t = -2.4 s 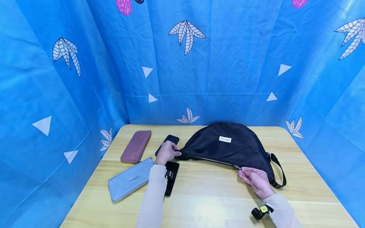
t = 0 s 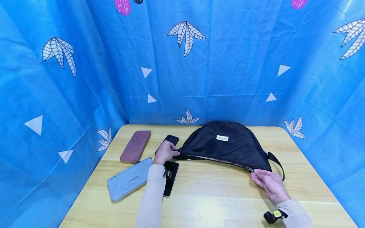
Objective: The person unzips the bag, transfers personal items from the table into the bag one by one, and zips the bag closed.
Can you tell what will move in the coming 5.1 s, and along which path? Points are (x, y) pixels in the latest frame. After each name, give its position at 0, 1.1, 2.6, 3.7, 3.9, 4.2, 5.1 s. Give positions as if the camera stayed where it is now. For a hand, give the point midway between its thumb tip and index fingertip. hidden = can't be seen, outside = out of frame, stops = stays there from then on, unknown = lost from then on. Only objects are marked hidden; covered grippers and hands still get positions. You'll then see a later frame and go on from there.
left hand: (176, 152) (174, 152) (172, 148) (213, 171) (213, 171) (214, 170) (210, 162)
right hand: (253, 173) (261, 176) (263, 185) (223, 160) (224, 160) (226, 161) (226, 152)

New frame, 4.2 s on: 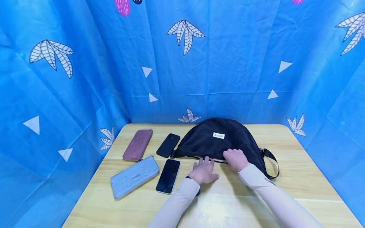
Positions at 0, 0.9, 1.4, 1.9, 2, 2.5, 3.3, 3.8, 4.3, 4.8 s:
left hand: (215, 169) (211, 161) (222, 164) (222, 164) (221, 164) (220, 163) (214, 162) (188, 150) (154, 145) (124, 160)
right hand: (227, 160) (227, 151) (225, 151) (225, 148) (224, 149) (223, 151) stops

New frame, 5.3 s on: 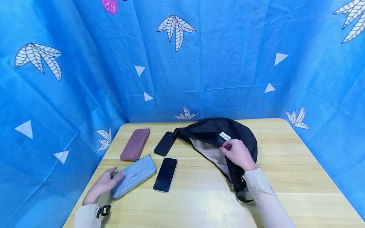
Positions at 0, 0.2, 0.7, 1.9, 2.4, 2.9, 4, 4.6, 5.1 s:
light blue wallet: (133, 177) (133, 177) (134, 177) (133, 181) (133, 182) (133, 181) (131, 177) (133, 173) (139, 170)
left hand: (118, 170) (119, 173) (120, 177) (119, 183) (117, 186) (119, 185) (116, 183) (119, 180) (125, 178)

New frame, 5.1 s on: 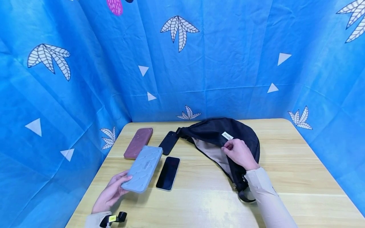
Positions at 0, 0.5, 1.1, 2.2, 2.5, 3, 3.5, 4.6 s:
light blue wallet: (143, 168) (149, 168) (154, 166) (166, 164) (171, 163) (178, 164) (187, 161) (202, 155)
left hand: (129, 175) (134, 175) (141, 174) (154, 171) (159, 170) (167, 170) (176, 166) (194, 159)

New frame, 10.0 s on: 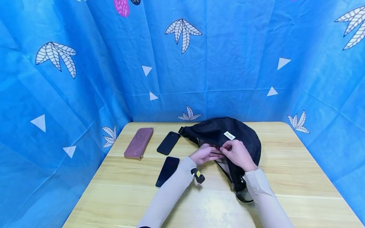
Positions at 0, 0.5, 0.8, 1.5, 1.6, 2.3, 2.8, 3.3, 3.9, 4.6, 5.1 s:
left hand: (218, 151) (202, 147) (186, 144) (145, 136) (138, 136) (126, 144) (131, 148) stops

